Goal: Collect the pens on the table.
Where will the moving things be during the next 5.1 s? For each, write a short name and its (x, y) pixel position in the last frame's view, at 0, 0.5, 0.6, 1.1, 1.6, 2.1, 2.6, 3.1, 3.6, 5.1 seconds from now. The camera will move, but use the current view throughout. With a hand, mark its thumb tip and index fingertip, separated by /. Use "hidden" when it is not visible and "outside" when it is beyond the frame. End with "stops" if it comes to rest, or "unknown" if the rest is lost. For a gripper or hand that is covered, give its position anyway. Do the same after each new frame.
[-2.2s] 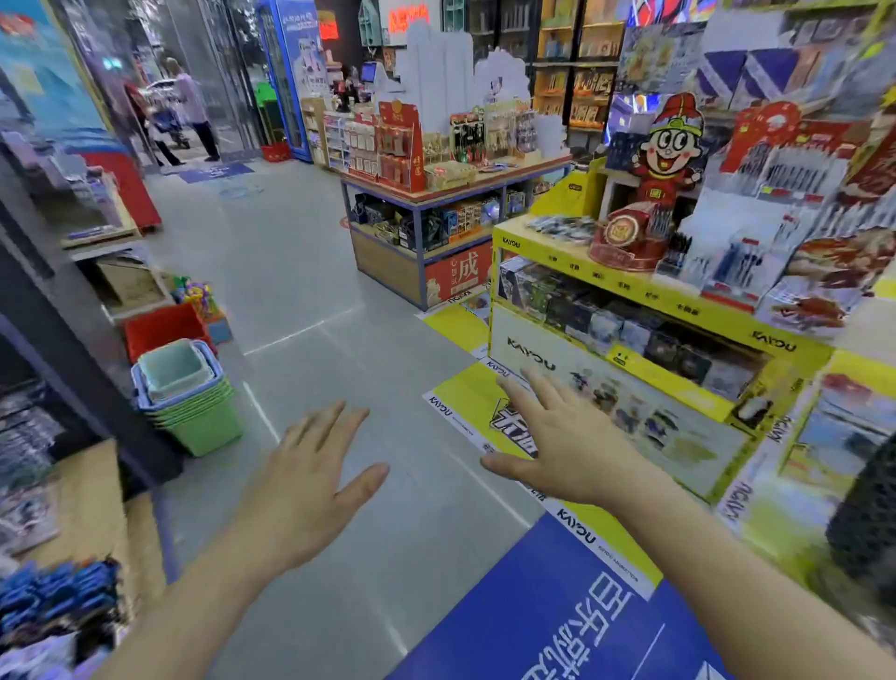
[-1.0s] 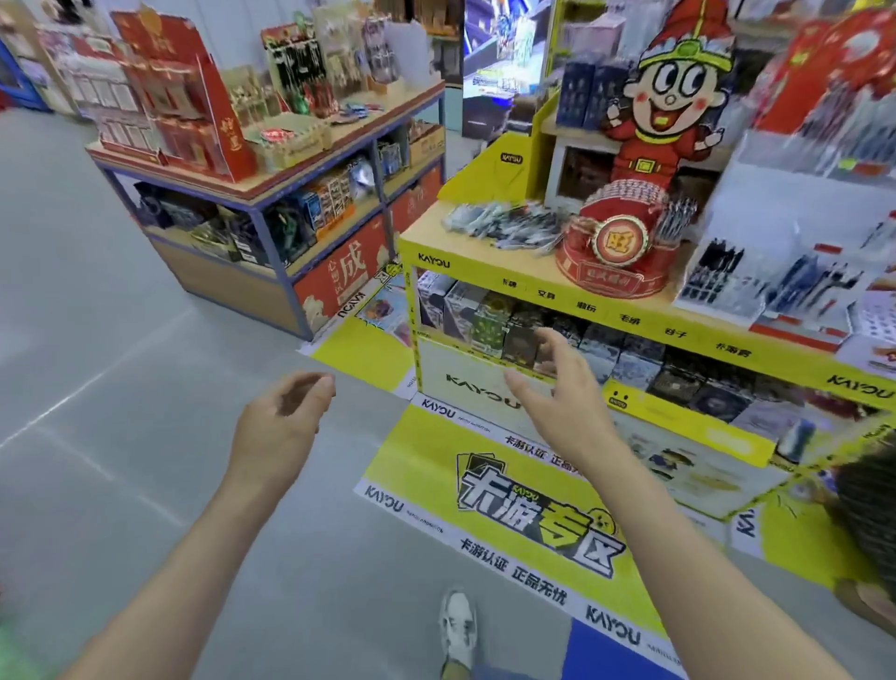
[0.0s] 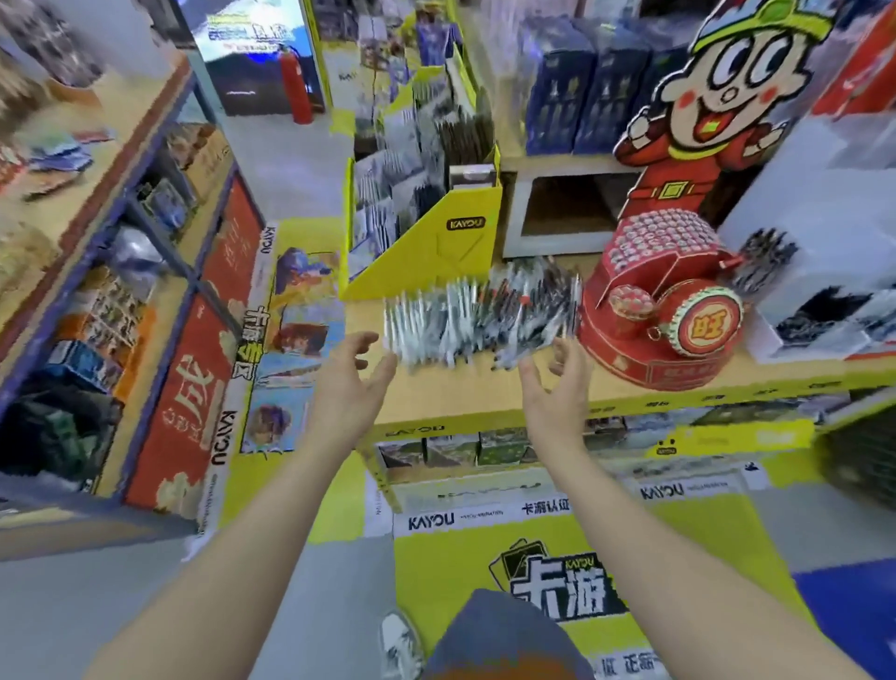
pile of clear pens: (479, 317) (479, 317) (480, 314) (489, 312) (489, 314) (491, 309) (492, 310) (505, 310) (505, 310) (514, 318)
left hand: (391, 349)/(377, 332) (418, 318)/(384, 308) (422, 309)/(385, 302) (452, 315)/(400, 300) (474, 307)/(415, 292) (480, 319)/(435, 284) (480, 297)/(421, 287) (501, 312)/(455, 278) (481, 300)/(435, 277) (518, 287)/(474, 275)
right hand: (524, 352)/(549, 336) (507, 315)/(541, 320) (498, 317)/(536, 322) (531, 295)/(585, 303) (510, 275)/(575, 301) (507, 291)/(561, 302) (508, 266)/(569, 284) (512, 289)/(569, 307) (524, 307)/(570, 327) (558, 300)/(560, 303)

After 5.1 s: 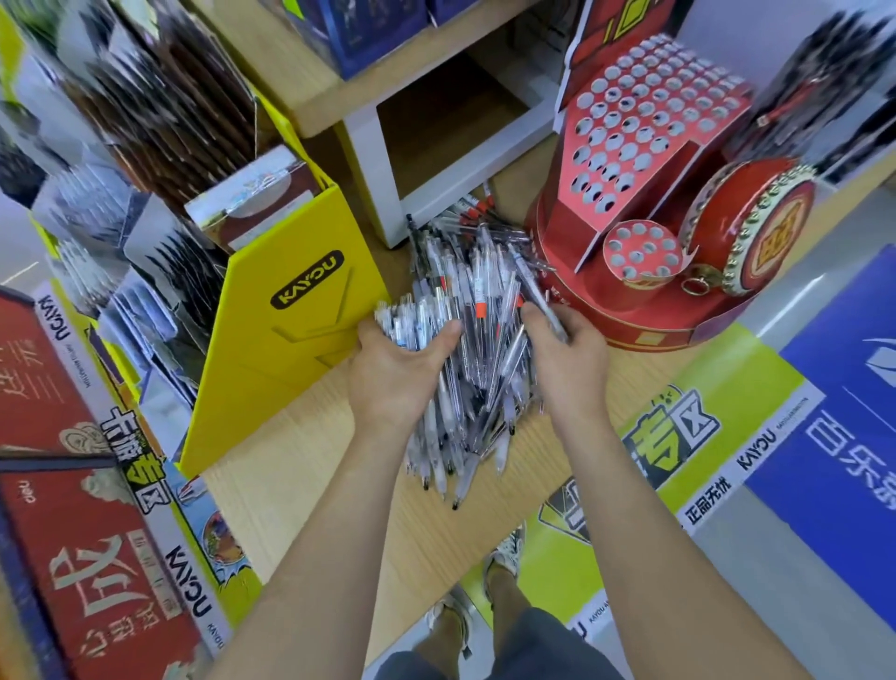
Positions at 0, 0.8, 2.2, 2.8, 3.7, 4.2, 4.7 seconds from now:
pile of clear pens: (465, 344) (476, 335) (490, 324) (444, 354) (442, 358) (445, 353) (437, 358)
handful of clear pens: hidden hidden hidden hidden (502, 278) (541, 264) (613, 360)
white pen with blue label: hidden hidden (288, 496) (281, 454) hidden hidden hidden
left hand: (457, 315)/(370, 313) (488, 286)/(410, 289) (500, 313)/(438, 272) (292, 466)/(276, 434) (617, 495)/(585, 448) (562, 460)/(540, 431) (507, 362)/(518, 353)
right hand: (528, 302)/(533, 307) (498, 312)/(528, 283) (540, 295)/(551, 296) (465, 322)/(555, 287) (500, 304)/(511, 258) (546, 301)/(542, 244) (573, 348)/(581, 356)

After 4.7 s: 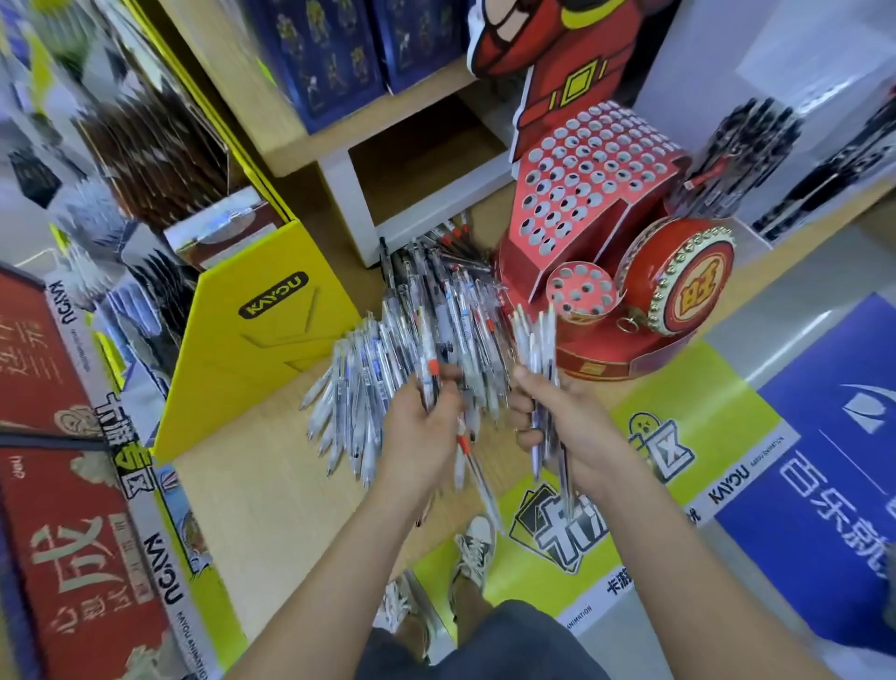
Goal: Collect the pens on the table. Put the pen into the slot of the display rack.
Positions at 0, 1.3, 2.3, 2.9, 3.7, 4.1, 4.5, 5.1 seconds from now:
handful of clear pens: (542, 386) (581, 361) outside outside outside outside outside outside
white pen with blue label: hidden (454, 389) outside outside outside outside outside outside
clear pen with orange band: hidden hidden (828, 52) outside outside (792, 19) (792, 25) (796, 27)
left hand: (450, 380)/(461, 373) (513, 323)/(539, 365) outside outside outside outside (804, 1)/(790, 1) outside/(803, 11)
right hand: (508, 372)/(514, 380) (524, 353)/(515, 338) (881, 115)/outside outside outside outside outside outside/(879, 54)

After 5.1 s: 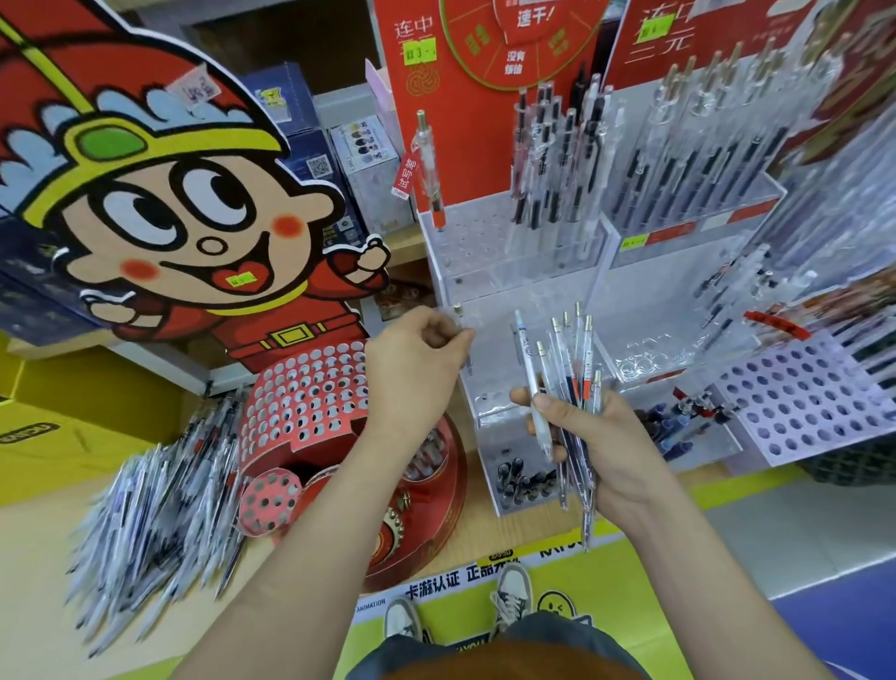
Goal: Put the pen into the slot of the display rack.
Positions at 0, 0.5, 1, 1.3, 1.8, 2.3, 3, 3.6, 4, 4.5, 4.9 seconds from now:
handful of clear pens: (574, 407) (568, 415) (571, 411) (560, 403) (581, 405) (611, 398) (604, 389) (586, 395) (581, 394) (568, 393) (620, 385)
white pen with blue label: (532, 386) (529, 386) (532, 383) (539, 431) (534, 409) (565, 397) (562, 384) (552, 382) (541, 387) hidden hidden
clear pen with orange band: hidden hidden hidden hidden (483, 312) (468, 330) (486, 338) (487, 339) (487, 339) (495, 338) (502, 337)
clear pen with orange band: hidden hidden hidden hidden hidden hidden hidden hidden hidden (551, 373) (491, 281)
clear pen with orange band: hidden hidden hidden hidden hidden hidden hidden hidden hidden (565, 362) (624, 356)
left hand: (471, 326)/(457, 336) (479, 292)/(443, 310) (468, 306)/(449, 313) (543, 323)/(521, 292) (440, 270)/(447, 266) (452, 307)/(457, 288) (479, 301)/(470, 291) (448, 308)/(482, 284) (474, 298)/(471, 294) (560, 324)/(539, 321) (480, 218)/(462, 213)
right hand: (530, 397)/(524, 392) (524, 408)/(525, 393) (524, 411)/(529, 397) (518, 414)/(525, 401) (541, 430)/(545, 409) (567, 406)/(579, 401) (563, 393)/(570, 387) (549, 391)/(545, 398) (536, 403)/(541, 369) (522, 405)/(533, 376) (585, 399)/(602, 383)

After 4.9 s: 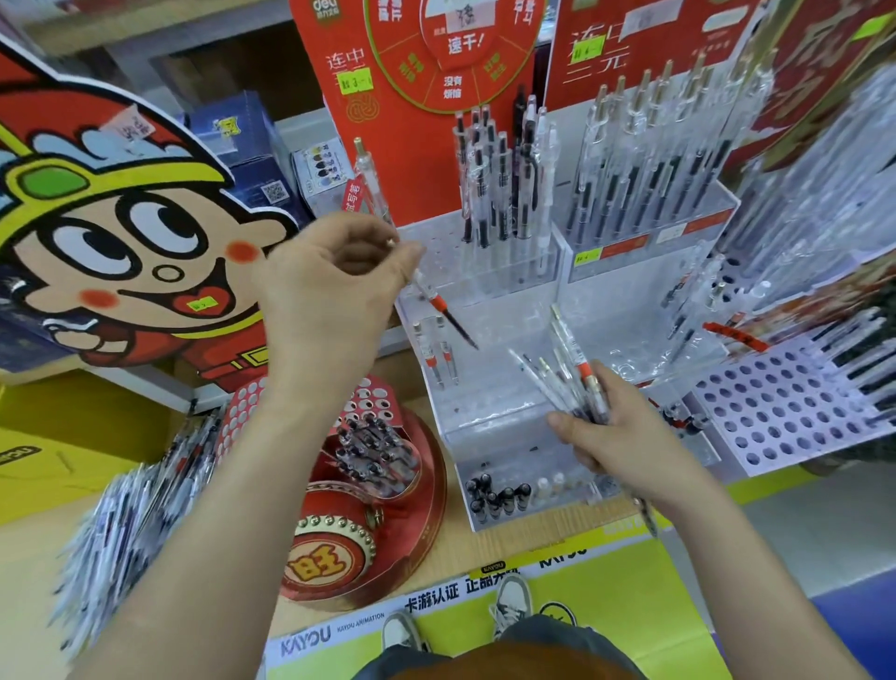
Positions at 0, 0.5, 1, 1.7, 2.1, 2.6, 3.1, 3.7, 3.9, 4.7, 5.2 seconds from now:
handful of clear pens: (581, 400) (578, 396) (571, 399) (536, 408) (523, 413) (608, 390) (601, 393) (589, 404) (585, 412) (532, 453) (435, 577)
white pen with blue label: hidden hidden hidden hidden hidden hidden hidden (549, 392) (555, 390) (508, 475) (395, 572)
clear pen with orange band: (437, 301) (460, 343) (464, 352) hidden hidden (459, 353) stops
clear pen with orange band: (584, 370) (579, 370) (571, 372) (535, 383) (517, 379) (472, 332) (475, 340) (481, 346) (484, 345) (465, 363) (450, 378)
left hand: (421, 240)/(402, 236) (471, 302)/(453, 304) (482, 302)/(444, 315) (511, 327)/(496, 295) (489, 320)/(486, 317) (465, 287)/(449, 281) (488, 300)/(463, 307) (491, 300)/(461, 300) (478, 303)/(470, 301) (511, 362)/(494, 366) (306, 437)/(311, 416)
right hand: (547, 414)/(562, 397) (543, 413)/(552, 395) (530, 415)/(542, 383) (503, 432)/(503, 395) (494, 434)/(488, 397) (588, 406)/(576, 382) (575, 407)/(565, 380) (557, 395)/(555, 395) (551, 401)/(557, 402) (494, 446)/(485, 424) (403, 569)/(422, 620)

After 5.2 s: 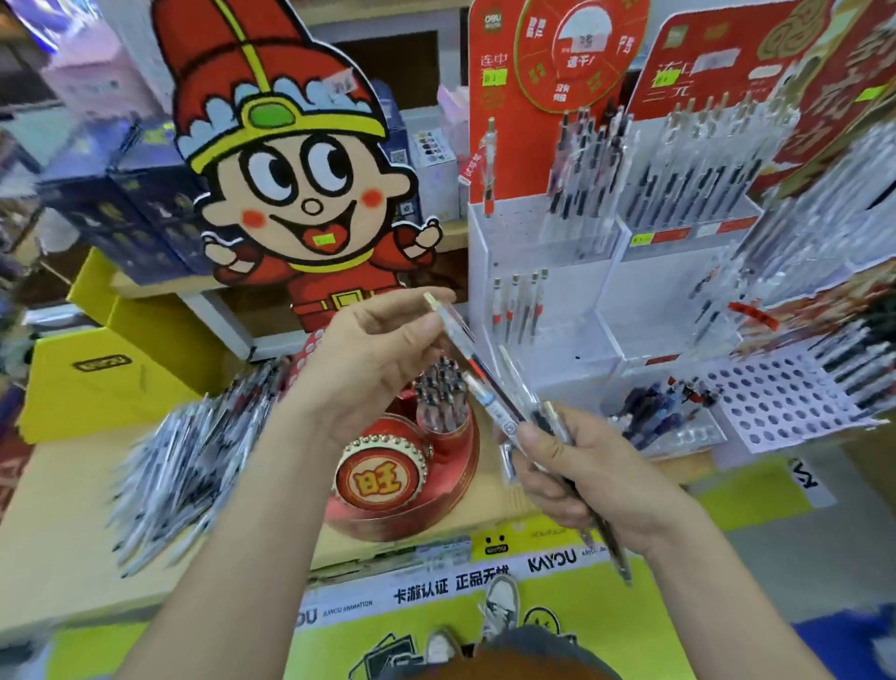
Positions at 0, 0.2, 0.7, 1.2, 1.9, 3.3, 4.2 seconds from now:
handful of clear pens: (539, 428) (504, 471) (638, 460) (712, 387) (680, 368) (666, 381) (682, 347)
white pen with blue label: (507, 423) (477, 466) hidden hidden hidden hidden hidden
clear pen with orange band: (473, 362) (447, 394) (490, 302) (569, 288) (565, 299) hidden hidden
left hand: (450, 317)/(458, 300) (417, 339)/(413, 329) (463, 279)/(462, 259) (575, 264)/(568, 247) (556, 267)/(551, 261) (575, 293)/(578, 278) (584, 265)/(576, 254)
right hand: (512, 424)/(529, 456) (485, 467)/(473, 502) (614, 390)/(607, 434) (687, 341)/(678, 382) (655, 344)/(617, 352) (627, 364)/(617, 382) (632, 343)/(638, 342)

